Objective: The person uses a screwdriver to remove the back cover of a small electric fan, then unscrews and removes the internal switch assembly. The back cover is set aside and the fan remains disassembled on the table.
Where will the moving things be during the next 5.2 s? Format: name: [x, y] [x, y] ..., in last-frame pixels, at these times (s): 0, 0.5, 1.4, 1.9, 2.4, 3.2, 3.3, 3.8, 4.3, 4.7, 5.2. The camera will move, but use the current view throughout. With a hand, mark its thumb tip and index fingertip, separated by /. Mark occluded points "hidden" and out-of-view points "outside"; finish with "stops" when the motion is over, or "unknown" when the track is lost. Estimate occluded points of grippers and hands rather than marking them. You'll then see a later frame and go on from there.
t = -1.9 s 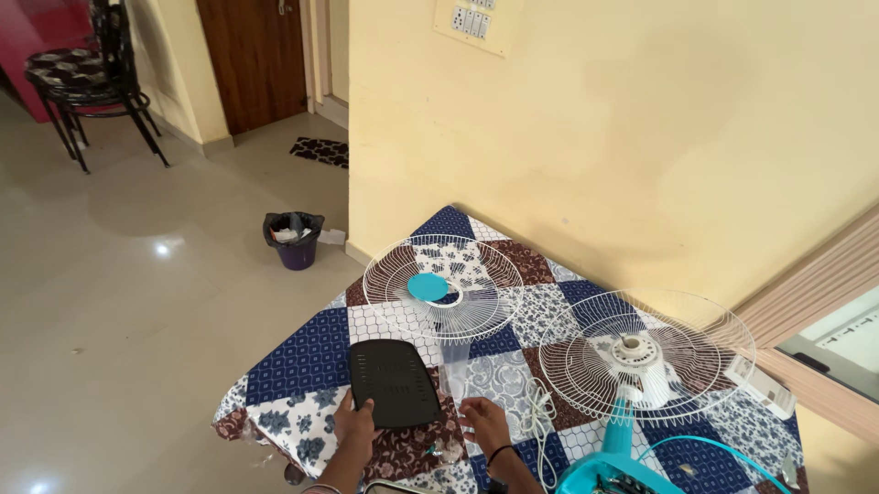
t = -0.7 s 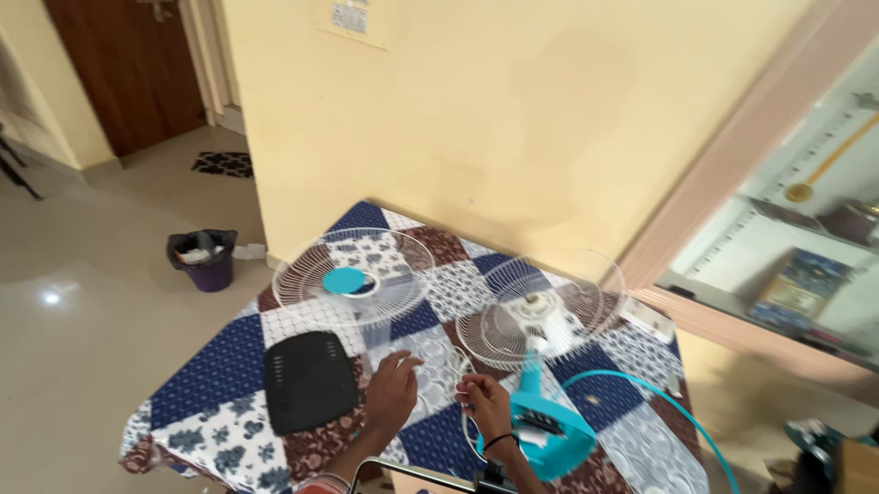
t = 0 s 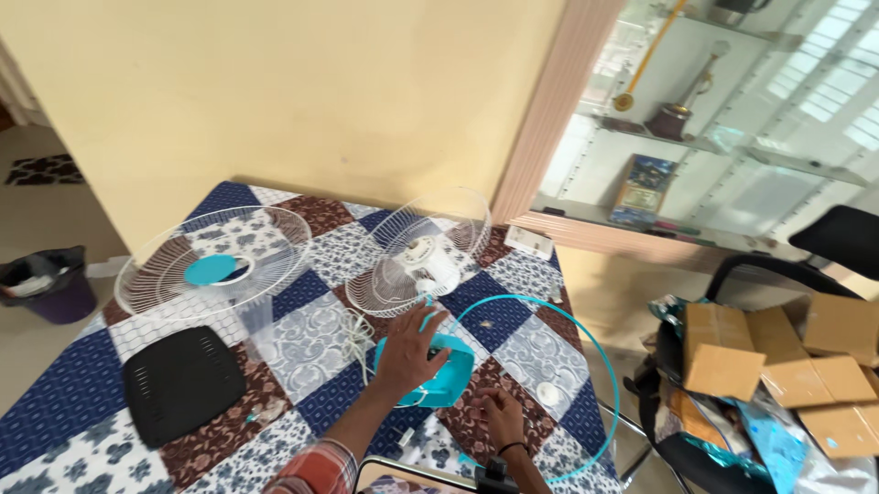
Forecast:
yellow-handled screwdriver: hidden [517, 434] [517, 429] [495, 375] [483, 385] [449, 379] [447, 378] [447, 378] [443, 390] [440, 374] [448, 373]
left hand: [448, 350]/[443, 315] [454, 364]/[441, 338] [456, 359]/[441, 332] [426, 352]/[439, 322] [422, 359]/[440, 320] [422, 346]/[441, 316] [424, 348]/[442, 316] [422, 348]/[442, 317] stops
right hand: [485, 395]/[478, 391] [518, 438]/[514, 422] [517, 437]/[516, 433] [495, 385]/[504, 378] [482, 399]/[484, 384] [453, 384]/[440, 392] [452, 384]/[439, 391] [450, 384]/[439, 389] [445, 383]/[435, 387] [438, 377]/[429, 380] [446, 384]/[453, 381]

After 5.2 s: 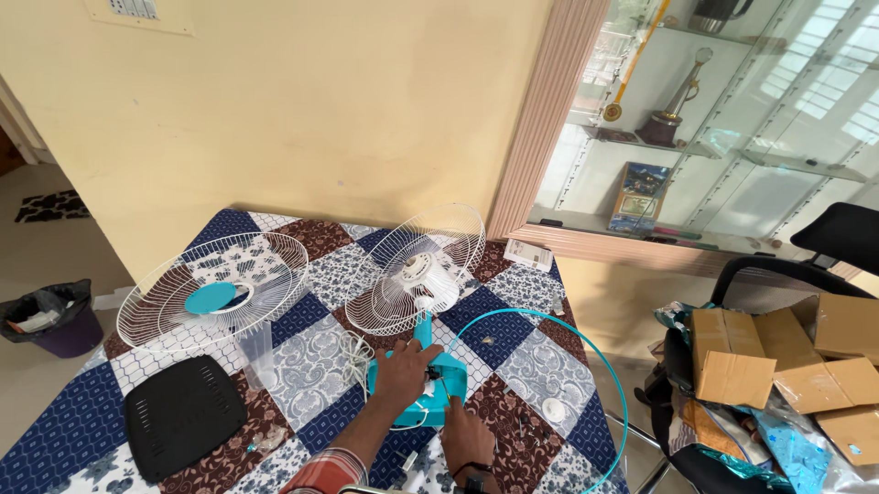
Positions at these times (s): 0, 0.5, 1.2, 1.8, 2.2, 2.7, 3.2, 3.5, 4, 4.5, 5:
right hand: [446, 410]/[454, 406] [465, 405]/[449, 404] [452, 402]/[438, 402] [452, 400]/[438, 400] [449, 400]/[440, 398] [453, 414]/[457, 394] [457, 405]/[456, 417] stops

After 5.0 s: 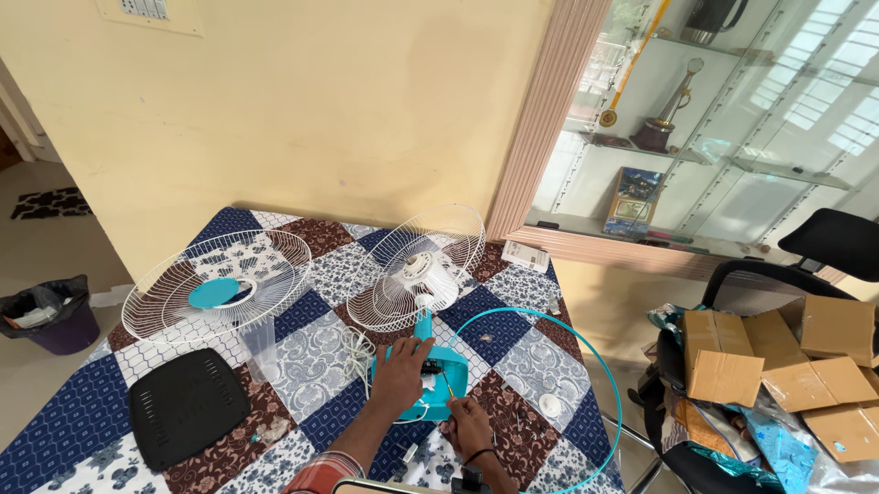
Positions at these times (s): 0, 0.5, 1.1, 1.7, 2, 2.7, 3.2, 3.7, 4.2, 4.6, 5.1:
right hand: [454, 397]/[450, 408] [452, 399]/[447, 408] [453, 399]/[450, 409] [454, 399]/[450, 409] [454, 398]/[450, 407] [452, 416]/[461, 403] [446, 398]/[453, 398] [451, 416]/[447, 411] stops

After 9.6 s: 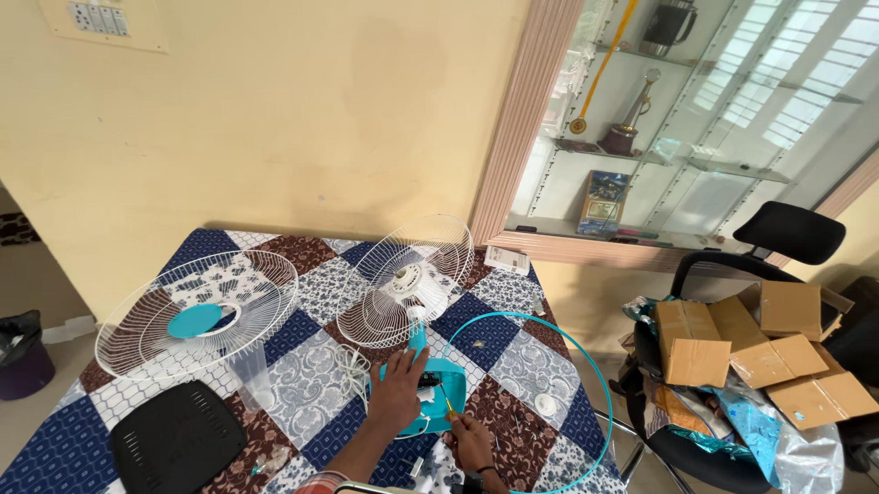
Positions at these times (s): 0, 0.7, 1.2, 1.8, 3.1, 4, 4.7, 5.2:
left hand: [409, 396]/[425, 348] [413, 398]/[424, 356] [412, 399]/[425, 355] [411, 396]/[423, 355] [431, 393]/[419, 357] [431, 391]/[419, 357] stops
right hand: [454, 412]/[443, 413] [452, 425]/[458, 407] [453, 421]/[448, 428] [450, 429]/[450, 431] [461, 427]/[450, 425] [460, 427]/[455, 419] [462, 432]/[462, 409] [466, 422]/[468, 408]

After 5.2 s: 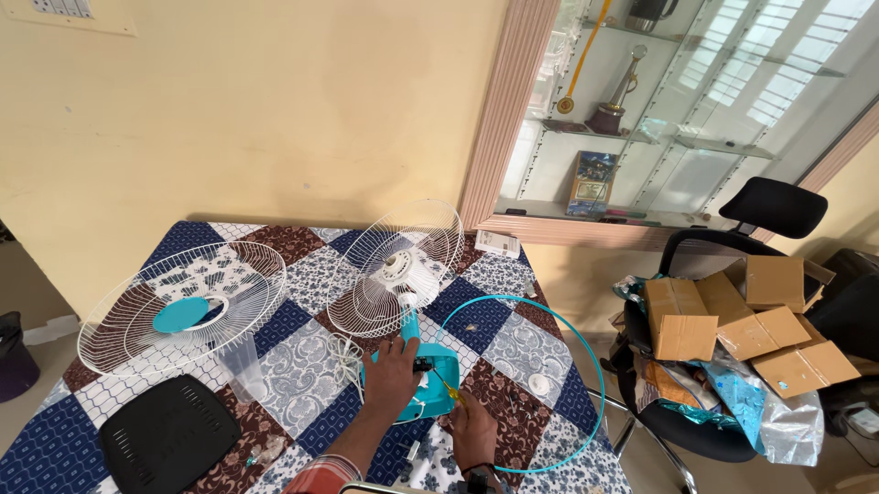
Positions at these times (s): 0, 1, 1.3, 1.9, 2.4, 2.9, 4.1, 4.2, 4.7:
right hand: [461, 404]/[462, 391] [453, 409]/[457, 396] [455, 416]/[460, 399] [449, 413]/[437, 412] [437, 413]/[432, 406] [441, 392]/[445, 386] [449, 408]/[439, 412] stops

